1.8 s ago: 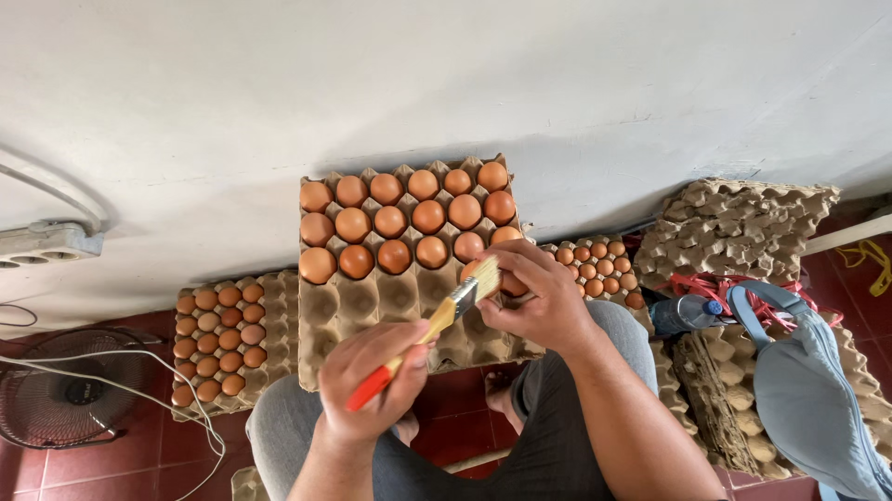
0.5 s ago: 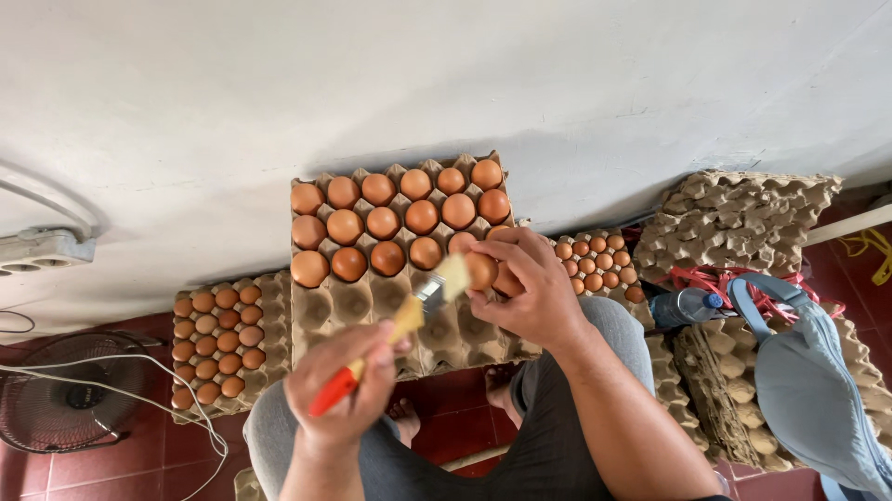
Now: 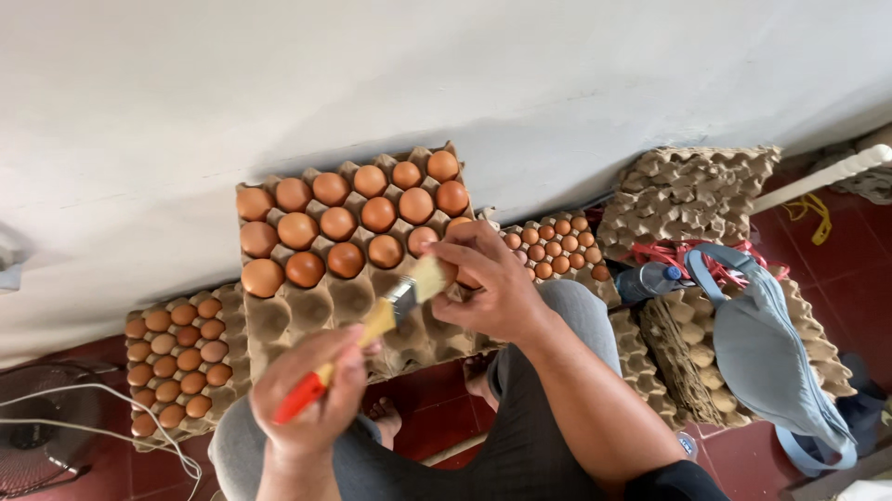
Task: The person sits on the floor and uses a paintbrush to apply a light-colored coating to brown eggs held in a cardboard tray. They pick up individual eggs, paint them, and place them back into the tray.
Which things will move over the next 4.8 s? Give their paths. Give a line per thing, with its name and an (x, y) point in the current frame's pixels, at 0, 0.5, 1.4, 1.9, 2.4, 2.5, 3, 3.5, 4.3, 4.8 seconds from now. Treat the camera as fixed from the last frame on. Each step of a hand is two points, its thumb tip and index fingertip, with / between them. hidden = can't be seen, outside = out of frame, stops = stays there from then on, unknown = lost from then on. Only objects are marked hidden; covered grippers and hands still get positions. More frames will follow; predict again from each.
paintbrush with red-tipped handle: (374, 327) (340, 318) (376, 320) (370, 306) (355, 304) (334, 294) (318, 289) (328, 314) (323, 302) (330, 300)
left hand: (354, 355)/(354, 332) (320, 331)/(321, 316) (350, 329)/(361, 317) (340, 312)/(354, 305) (314, 303)/(336, 298) (306, 294)/(322, 289) (281, 295)/(307, 289) (297, 331)/(306, 314) (287, 310)/(303, 304) (299, 305)/(313, 296)
right hand: (440, 289)/(427, 246) (436, 281)/(429, 244) (432, 292)/(441, 236) (435, 287)/(438, 244) (439, 294)/(432, 256) (431, 290)/(437, 247) (436, 291)/(447, 243) (438, 291)/(436, 242) (441, 296)/(455, 243) (439, 294)/(436, 241)

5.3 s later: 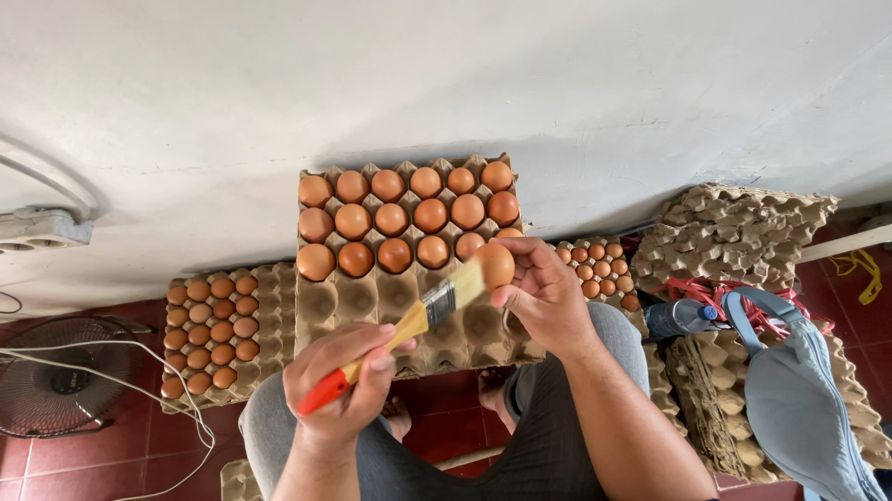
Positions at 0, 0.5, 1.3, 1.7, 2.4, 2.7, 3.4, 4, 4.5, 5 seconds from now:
paintbrush with red-tipped handle: (407, 327) (399, 327) (221, 260) (227, 258) (227, 258) (226, 260) (236, 248) (229, 248) stops
brown egg: (492, 266) (491, 274) (474, 284) (479, 286) (474, 284) stops
left hand: (384, 351)/(390, 331) (378, 349)/(385, 324) (187, 275)/(207, 265) (197, 273)/(213, 262) (195, 273)/(212, 261) (195, 274)/(211, 262) (217, 256)/(231, 251) (210, 255)/(219, 251) (212, 253)/(222, 251) (204, 257)/(218, 250)
right hand: (494, 297)/(496, 245) (492, 309)/(497, 255) (474, 304)/(463, 269) (477, 312)/(474, 273) (474, 310)/(473, 276) (472, 309)/(470, 261) (620, 316)/(620, 320) (622, 305)/(635, 302) (626, 298)/(635, 301) (621, 297)/(636, 295)

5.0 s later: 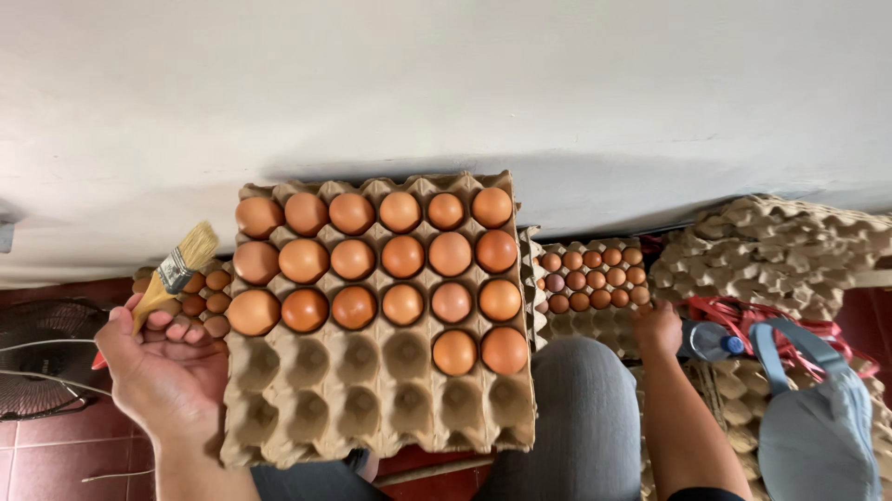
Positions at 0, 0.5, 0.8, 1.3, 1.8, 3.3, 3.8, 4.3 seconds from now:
paintbrush with red-tipped handle: (155, 292) (112, 342) (185, 402) (253, 471) (307, 465) (252, 444) (325, 466) (314, 413)
darker brown egg: (645, 310) (678, 316) (568, 377) (398, 398) (421, 359) (427, 372) (415, 368) (425, 359)
left hand: (121, 311)/(140, 299) (70, 367)/(87, 354) (133, 419)/(150, 414) (205, 477)/(216, 483) (281, 472)/(276, 471) (200, 459)/(230, 445) (284, 484)/(297, 460) (277, 416)/(293, 413)
right hand: (636, 311)/(654, 309) (704, 317)/(677, 293) (592, 406)/(576, 335) (398, 434)/(367, 380) (435, 394)/(408, 340) (426, 396)/(427, 360) (407, 405)/(412, 361) (429, 382)/(408, 340)

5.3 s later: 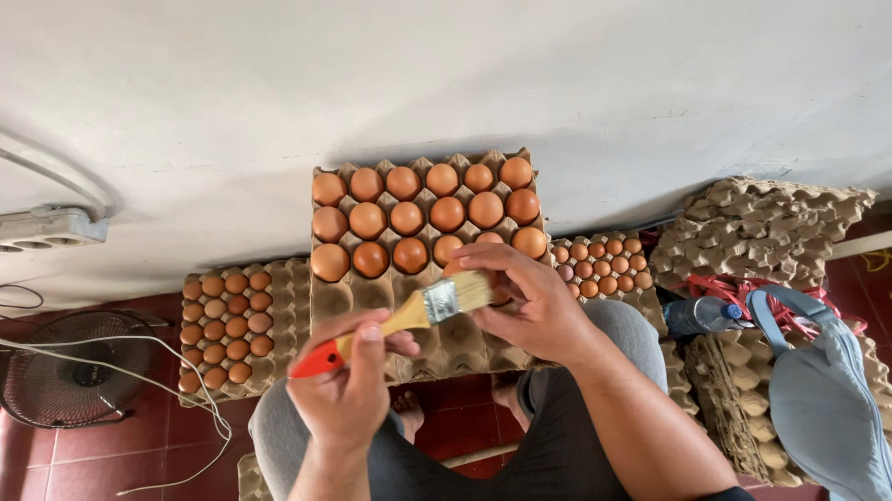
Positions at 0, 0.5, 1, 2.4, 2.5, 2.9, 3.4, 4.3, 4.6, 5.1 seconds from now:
paintbrush with red-tipped handle: (401, 319) (407, 325) (377, 312) (338, 311) (384, 333) (386, 331) (395, 318) (355, 297) (399, 315) (356, 292)
left hand: (373, 329)/(384, 318) (381, 335)/(393, 323) (343, 315)/(362, 312) (298, 308)/(320, 305) (350, 339)/(363, 329) (354, 334)/(366, 325) (363, 318)/(377, 312) (326, 294)/(343, 295) (365, 305)/(382, 308) (326, 291)/(340, 289)
right hand: (472, 305)/(459, 265) (471, 315)/(463, 263) (470, 302)/(463, 260) (469, 310)/(467, 248) (465, 316)/(467, 249) (460, 318)/(461, 268) (468, 324)/(470, 255) (471, 303)/(465, 247) (467, 298)/(458, 250) (465, 297)/(452, 250)

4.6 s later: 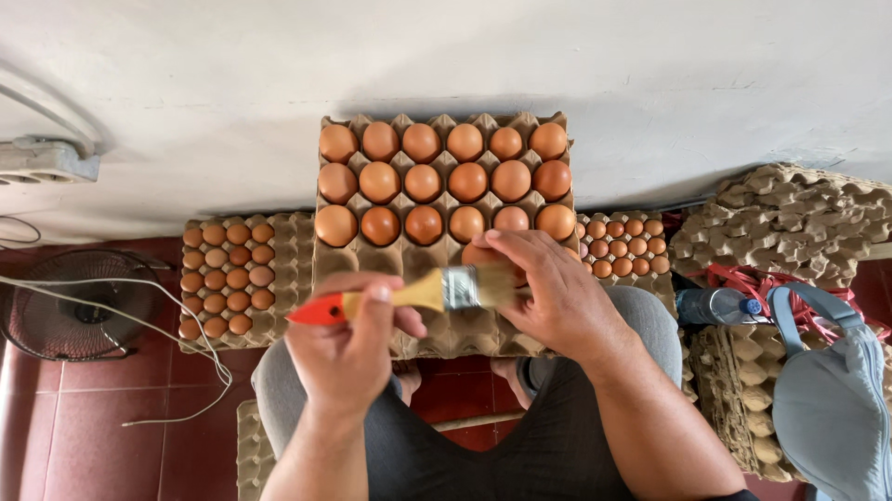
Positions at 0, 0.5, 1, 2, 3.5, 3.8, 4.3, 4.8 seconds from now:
paintbrush with red-tipped handle: (414, 295) (368, 266) (358, 268) (299, 246) (253, 215) (234, 212) (250, 204) (253, 198)
darker brown egg: (486, 264) (494, 262) (493, 256) (496, 252) (462, 268) stops
left hand: (377, 282)/(396, 286) (335, 262)/(351, 261) (311, 260)/(341, 264) (253, 249)/(274, 247) (219, 227)/(237, 220) (203, 224)/(226, 221) (232, 205)/(240, 200) (229, 203)/(246, 207)
right hand: (488, 278)/(485, 228) (487, 278)/(478, 227) (480, 278)/(490, 234) (488, 279)/(495, 225) (479, 294)/(479, 252) (708, 200)/(717, 173) (590, 294)/(599, 283) (561, 297)/(552, 273)

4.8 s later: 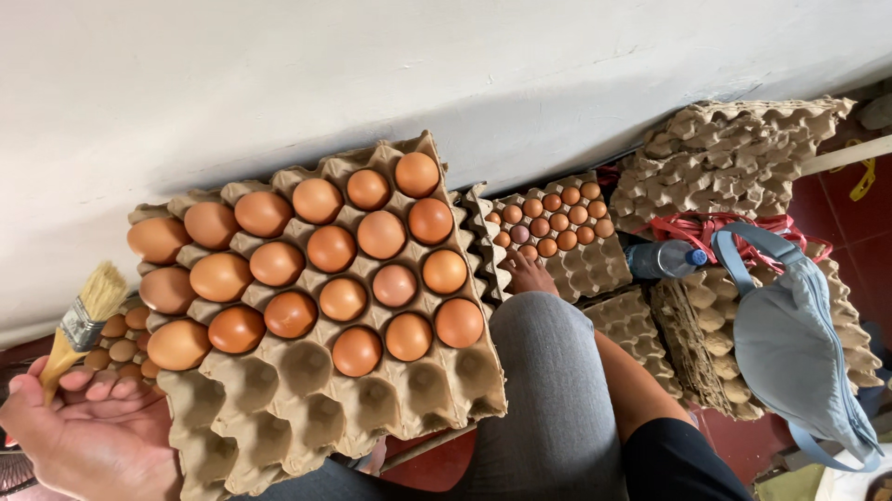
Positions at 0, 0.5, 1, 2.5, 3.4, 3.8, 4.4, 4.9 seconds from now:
paintbrush with red-tipped handle: (61, 356) (63, 354) (66, 352) (122, 461) outside outside outside outside
pale brown egg: hidden hidden hidden (350, 405) (330, 385) (337, 381) (328, 376) (328, 377)
left hand: (20, 381)/(55, 370) (17, 382)/(47, 364) (24, 383)/(54, 362) (28, 493)/(90, 464) outside outside outside outside
right hand: (514, 286)/(499, 264) (516, 279)/(499, 265) (515, 282)/(500, 267) (362, 439)/(333, 381) (363, 414)/(307, 364) (357, 408)/(307, 371) (367, 406)/(310, 354) (361, 408)/(307, 353)

